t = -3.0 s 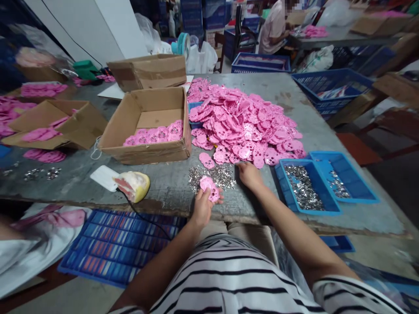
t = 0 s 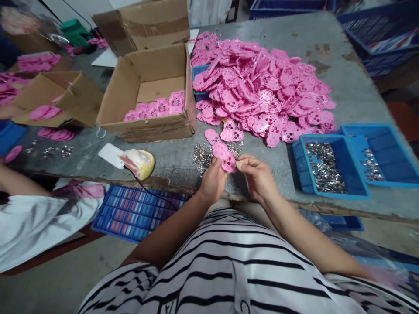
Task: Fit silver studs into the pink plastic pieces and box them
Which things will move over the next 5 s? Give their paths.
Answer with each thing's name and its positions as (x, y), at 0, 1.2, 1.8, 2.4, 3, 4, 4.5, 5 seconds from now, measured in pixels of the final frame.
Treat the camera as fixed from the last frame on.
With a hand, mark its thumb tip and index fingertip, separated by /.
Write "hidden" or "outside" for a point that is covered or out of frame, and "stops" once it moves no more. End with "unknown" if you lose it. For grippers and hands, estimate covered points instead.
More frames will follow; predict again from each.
pink plastic piece: (224, 156) (224, 165) (223, 165) (218, 164) (215, 171) (224, 160) (184, 147) (188, 124)
blue tray full of silver studs: (329, 167) (329, 167) (329, 167) (327, 165) (291, 167) hidden hidden hidden
left hand: (224, 156)/(229, 150) (233, 176)/(227, 154) (232, 174)/(227, 154) (225, 170)/(218, 156) (217, 173)/(214, 164) (229, 170)/(229, 156) (178, 149)/(174, 138) (181, 117)/(176, 102)
right hand: (235, 163)/(238, 169) (228, 165)/(233, 169) (226, 166)/(239, 170) (299, 166)/(303, 167) (281, 170)/(280, 169) unknown

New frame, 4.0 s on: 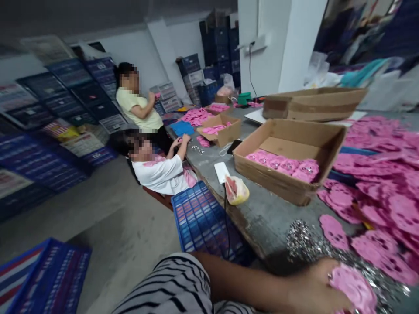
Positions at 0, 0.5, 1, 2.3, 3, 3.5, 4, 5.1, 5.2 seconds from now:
pink plastic piece: (354, 289) (312, 228) (343, 218) outside outside outside outside outside outside
left hand: outside/(369, 292) (308, 226)/(301, 209) (344, 210)/(337, 190) outside outside outside outside outside outside

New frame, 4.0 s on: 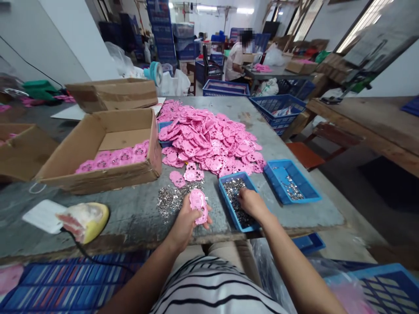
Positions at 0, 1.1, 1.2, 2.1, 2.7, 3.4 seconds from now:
pink plastic piece: (198, 207) (197, 208) (198, 208) (206, 202) (204, 198) (201, 204)
left hand: (204, 212)/(201, 197) (203, 214)/(199, 196) (203, 215)/(198, 196) (217, 205)/(207, 192) (218, 199)/(207, 193) (213, 204)/(208, 195)
right hand: (241, 197)/(239, 197) (241, 202)/(236, 201) (239, 200)/(234, 201) (234, 193)/(233, 197) (215, 198)/(218, 201) (209, 202)/(211, 201)

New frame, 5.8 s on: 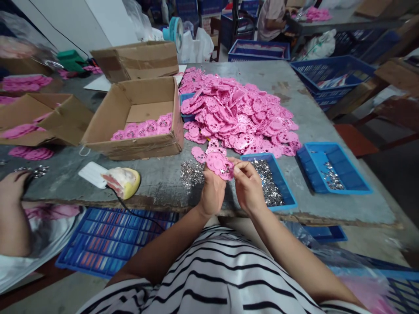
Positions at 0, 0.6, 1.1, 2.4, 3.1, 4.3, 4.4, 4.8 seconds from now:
pink plastic piece: (219, 165) (171, 141) (184, 164) (214, 176) (222, 189) (216, 179) (214, 178) (209, 171)
blue tray with few silver studs: (333, 169) (333, 169) (327, 165) (310, 181) stops
left hand: (205, 160)/(222, 154) (180, 151)/(177, 131) (194, 172)/(189, 159) (222, 182)/(220, 172) (234, 193)/(226, 182) (227, 188)/(217, 176) (226, 188)/(217, 175) (217, 178)/(210, 171)
right hand: (231, 168)/(235, 169) (216, 204)/(218, 208) (321, 166)/(319, 165) (306, 179)/(298, 181) (253, 184)/(258, 185) (219, 189)/(233, 187) (220, 188)/(231, 187) (217, 178)/(222, 181)

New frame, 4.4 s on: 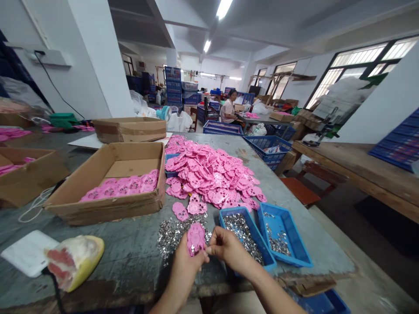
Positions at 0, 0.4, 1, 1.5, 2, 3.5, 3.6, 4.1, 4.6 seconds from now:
pink plastic piece: (196, 238) (191, 229) (190, 222) (204, 232) (207, 236) (211, 240) (211, 240) (208, 236) (199, 233)
left hand: (208, 249)/(199, 234) (199, 237)/(192, 229) (201, 230)/(192, 224) (203, 237)/(204, 214) (208, 240)/(207, 215) (212, 243)/(215, 222) (213, 245)/(214, 222) (215, 240)/(211, 227) (204, 241)/(203, 227)
right hand: (202, 251)/(213, 247) (200, 237)/(204, 240) (203, 228)/(205, 235) (209, 229)/(213, 236) (210, 233)/(215, 240) (208, 239)/(219, 244) (208, 238)/(217, 241) (208, 234)/(211, 241) (214, 227)/(210, 226)

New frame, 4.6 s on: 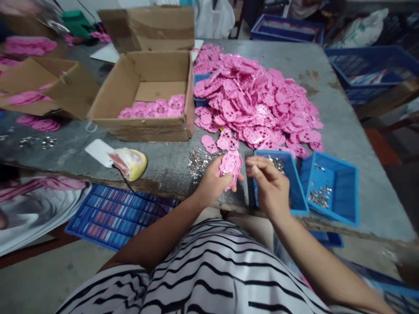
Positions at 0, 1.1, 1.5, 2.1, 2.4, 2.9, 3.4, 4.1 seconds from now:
pink plastic piece: (231, 167) (182, 92) (184, 94) hidden hidden hidden hidden hidden
left hand: (237, 176)/(237, 163) (186, 97)/(181, 90) (192, 91)/(184, 86) (240, 132)/(244, 126) (235, 174)/(238, 164) (229, 150)/(232, 143) (234, 145)/(227, 134) (221, 140)/(219, 130)

